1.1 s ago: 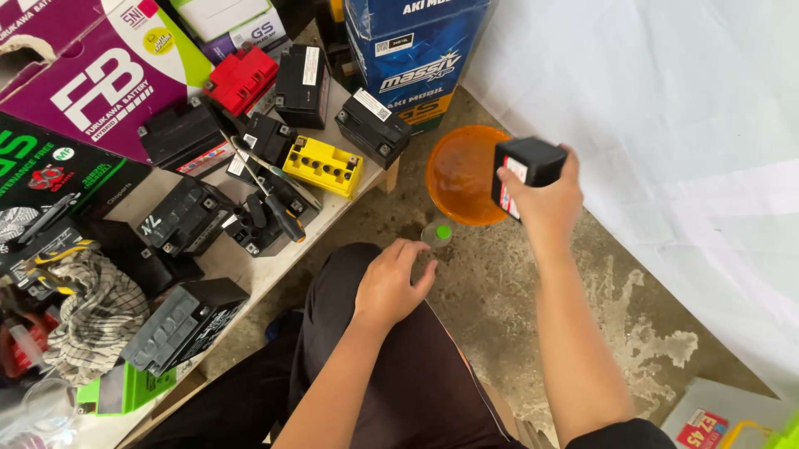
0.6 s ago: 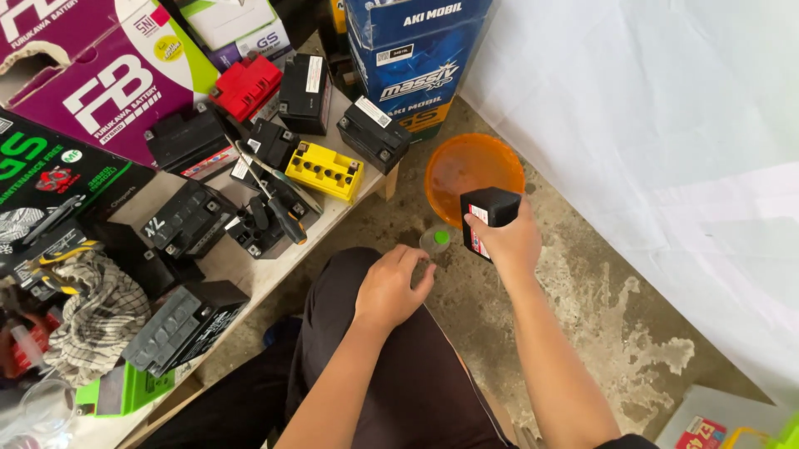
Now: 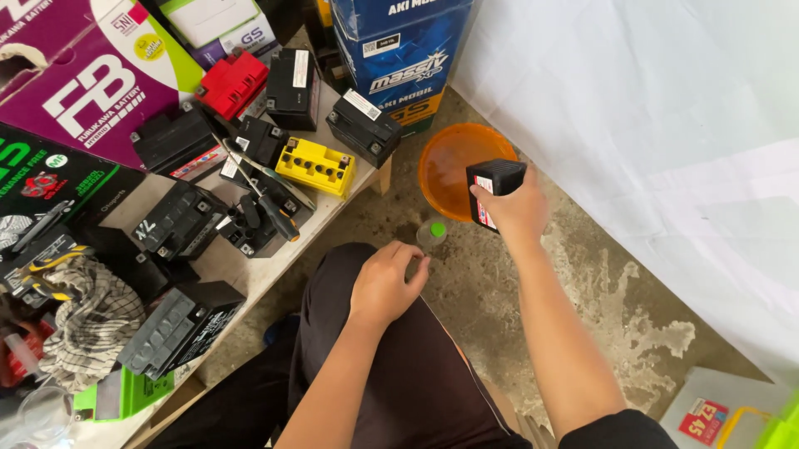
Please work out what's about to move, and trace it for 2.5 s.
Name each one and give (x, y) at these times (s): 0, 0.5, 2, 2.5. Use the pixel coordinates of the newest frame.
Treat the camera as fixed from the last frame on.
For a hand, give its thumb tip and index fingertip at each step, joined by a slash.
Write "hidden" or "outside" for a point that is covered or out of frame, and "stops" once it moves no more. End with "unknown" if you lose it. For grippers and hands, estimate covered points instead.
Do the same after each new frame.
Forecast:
small black battery with red and white label: (494, 191) (515, 169) (448, 241) (441, 233)
left hand: (423, 261)/(418, 258) (423, 263)/(420, 260) (450, 250)/(423, 240) (438, 242)/(423, 235)
right hand: (473, 189)/(519, 171) (493, 165)/(545, 141) (462, 220)/(467, 232) (297, 260)/(305, 204)

